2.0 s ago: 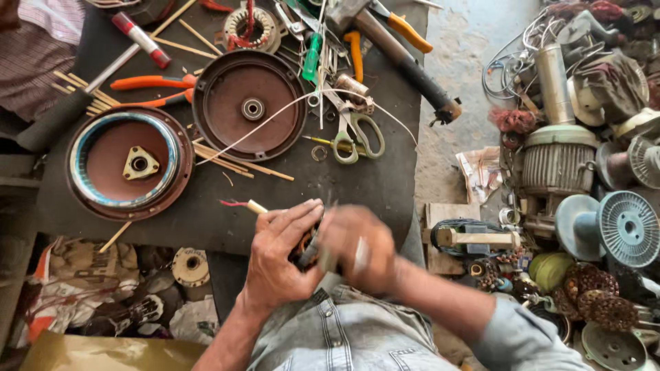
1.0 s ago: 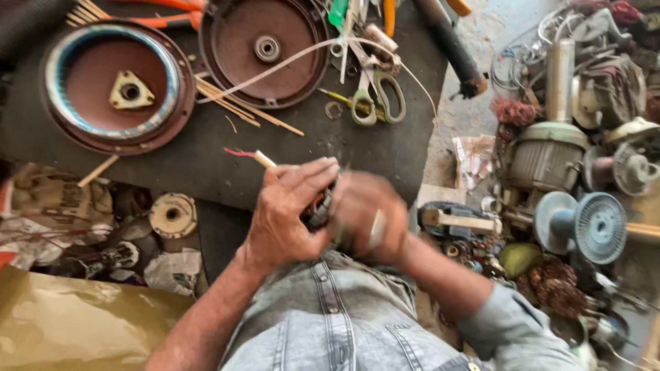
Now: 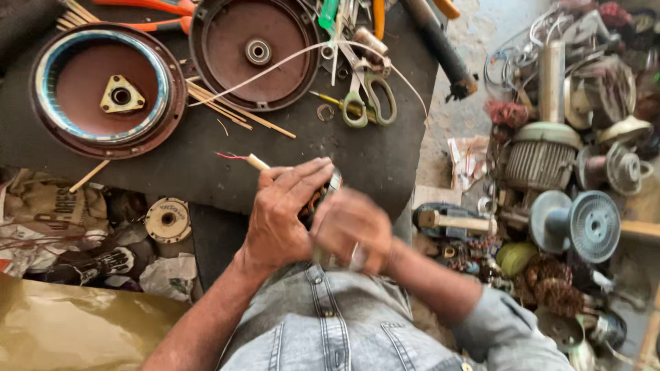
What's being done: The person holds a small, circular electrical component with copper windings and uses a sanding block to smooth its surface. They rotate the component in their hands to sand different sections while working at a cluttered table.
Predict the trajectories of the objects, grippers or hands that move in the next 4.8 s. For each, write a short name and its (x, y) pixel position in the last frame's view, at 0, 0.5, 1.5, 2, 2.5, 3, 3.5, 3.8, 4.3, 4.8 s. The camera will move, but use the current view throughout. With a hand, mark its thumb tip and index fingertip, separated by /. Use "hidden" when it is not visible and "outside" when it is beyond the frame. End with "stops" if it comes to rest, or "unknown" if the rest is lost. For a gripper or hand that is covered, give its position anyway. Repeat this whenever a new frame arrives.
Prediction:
copper-wound stator with shaft: (317, 200) (318, 193) (317, 187) (316, 189) (316, 197) (319, 191) (319, 196) (320, 191) (320, 198) (300, 207)
piece of reddish-brown sandpaper: (322, 253) (334, 209) (335, 205) (314, 241) (325, 243) (340, 197) (320, 248) (346, 187) (359, 179) (411, 150)
left hand: (327, 204)/(330, 164) (331, 203)/(329, 162) (331, 197)/(325, 158) (326, 205)/(327, 156) (331, 204)/(329, 160) (326, 206)/(331, 158) (324, 207)/(329, 158) (328, 208)/(332, 161) (331, 212)/(330, 161) (310, 228)/(316, 184)
right hand: (338, 241)/(324, 223) (341, 200)/(336, 188) (343, 200)/(335, 188) (333, 241)/(310, 227) (327, 235)/(316, 229) (348, 194)/(343, 181) (330, 226)/(318, 218) (347, 185)/(338, 173) (371, 175)/(354, 160) (422, 153)/(419, 150)

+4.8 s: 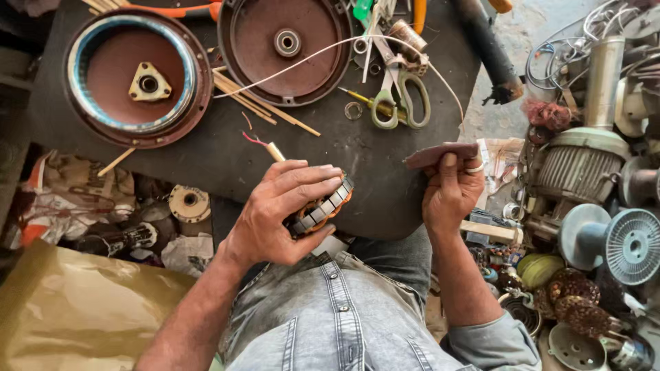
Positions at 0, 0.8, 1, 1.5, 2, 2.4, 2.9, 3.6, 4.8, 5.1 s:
copper-wound stator with shaft: (320, 206) (312, 174) (327, 178) (333, 186) (342, 183) stops
piece of reddish-brown sandpaper: (439, 155) (430, 145) (427, 154) (340, 219) (328, 246) (324, 249) (345, 229) (365, 192) (340, 233) (366, 197)
left hand: (328, 227)/(338, 184) (331, 184)/(317, 158) (343, 189)/(326, 159) (345, 192)/(336, 156) (352, 195)/(342, 163) (342, 200)/(346, 164) (347, 196)/(342, 162) stops
right hand: (450, 159)/(448, 155) (432, 153)/(435, 146) (421, 157)/(422, 151) (359, 200)/(344, 189) (355, 215)/(341, 203) (355, 221)/(344, 208) (355, 218)/(347, 209) (365, 198)/(353, 183) (351, 220)/(343, 205) (358, 200)/(349, 182)

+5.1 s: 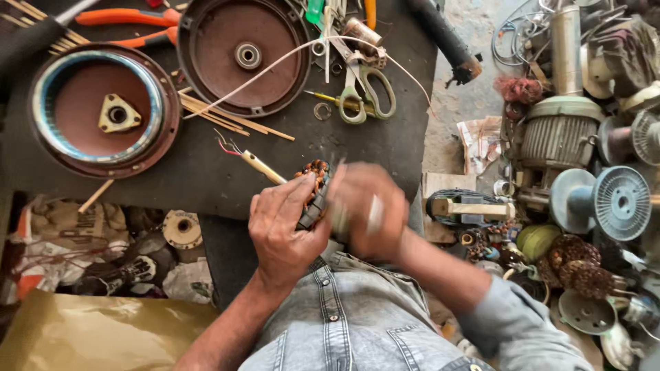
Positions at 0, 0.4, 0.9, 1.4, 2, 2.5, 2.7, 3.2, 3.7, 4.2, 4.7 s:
piece of reddish-brown sandpaper: (337, 209) (331, 210) (327, 233) (311, 263) (315, 253) (305, 265) (308, 259) (308, 257) (325, 201) (333, 208) (310, 263)
right hand: (331, 213)/(318, 198) (341, 212)/(332, 201) (342, 212)/(331, 203) (327, 228)/(311, 220) (338, 213)/(332, 201) (340, 198)/(329, 193) (329, 231)/(323, 222) (323, 223)/(309, 214) (329, 228)/(320, 216) (325, 220)/(322, 207) (331, 230)/(322, 223)

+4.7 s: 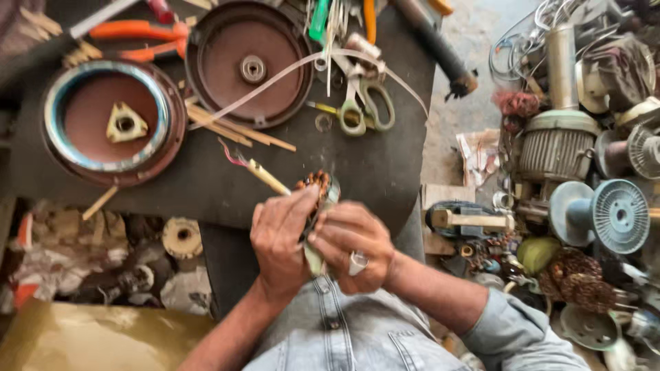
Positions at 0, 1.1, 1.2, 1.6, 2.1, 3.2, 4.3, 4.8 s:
copper-wound stator with shaft: (319, 201) (319, 198) (315, 198) (318, 198) (320, 200) (319, 191) (293, 209) (293, 194)
piece of reddish-brown sandpaper: (315, 258) (313, 261) (334, 196) (325, 244) (336, 217) (322, 235) (405, 156) (400, 156)
left hand: (329, 209)/(315, 180) (326, 208)/(314, 179) (327, 210)/(315, 183) (327, 212)/(317, 182) (329, 218)/(318, 185) (329, 208)/(317, 179) (305, 221)/(285, 187) (312, 193)/(289, 176)
right hand: (336, 226)/(327, 218) (335, 232)/(324, 223) (344, 203)/(337, 192) (328, 227)/(319, 218) (338, 219)/(329, 208) (334, 211)/(324, 203) (407, 154)/(399, 157) (403, 156)/(398, 158)

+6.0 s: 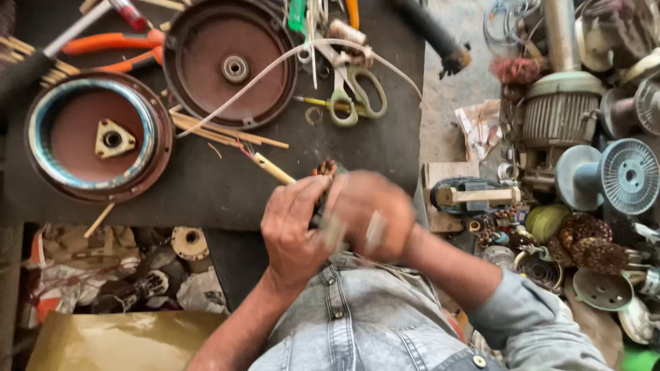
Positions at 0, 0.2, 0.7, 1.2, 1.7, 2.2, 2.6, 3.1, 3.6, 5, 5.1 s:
piece of reddish-brown sandpaper: (331, 225) (329, 243) (348, 193) (325, 251) (327, 257) (351, 189) (336, 200) (343, 188) (333, 235) (332, 237) (348, 186)
right hand: (346, 242)/(332, 216) (339, 233)/(328, 221) (345, 206)/(341, 195) (351, 219)/(339, 207) (335, 221)/(327, 210) (347, 214)/(338, 201) (341, 231)/(334, 218) (337, 212)/(333, 200) (344, 206)/(340, 196) (335, 210)/(330, 198) (343, 186)/(340, 178)

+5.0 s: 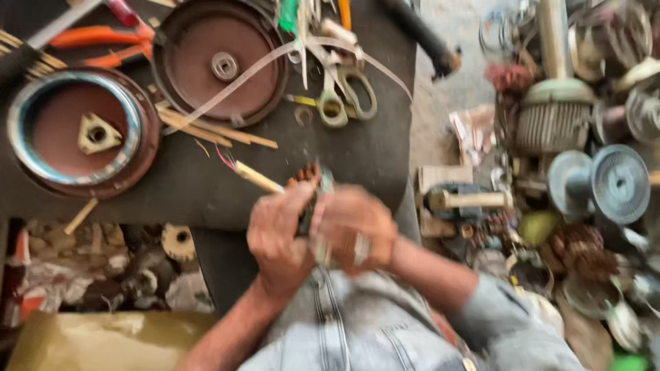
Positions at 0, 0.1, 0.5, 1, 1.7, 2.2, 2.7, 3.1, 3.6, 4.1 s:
piece of reddish-brown sandpaper: (320, 241) (338, 189) (325, 201) (332, 202) (316, 226) (309, 261) (322, 207) (310, 263) (319, 209) (329, 195)
left hand: (320, 207)/(305, 180) (321, 208)/(304, 184) (318, 204)/(303, 181) (314, 203)/(299, 177) (314, 203)/(298, 179) (312, 195)/(303, 173) (321, 200)/(305, 175) (316, 205)/(302, 177) (320, 205)/(303, 183) (321, 210)/(303, 190)
right hand: (324, 213)/(319, 201) (332, 189)/(330, 180) (330, 212)/(323, 203) (329, 198)/(321, 185) (326, 211)/(314, 204) (327, 195)/(320, 185) (335, 187)/(330, 182) (311, 224)/(302, 219) (317, 209)/(311, 200) (324, 195)/(315, 186)

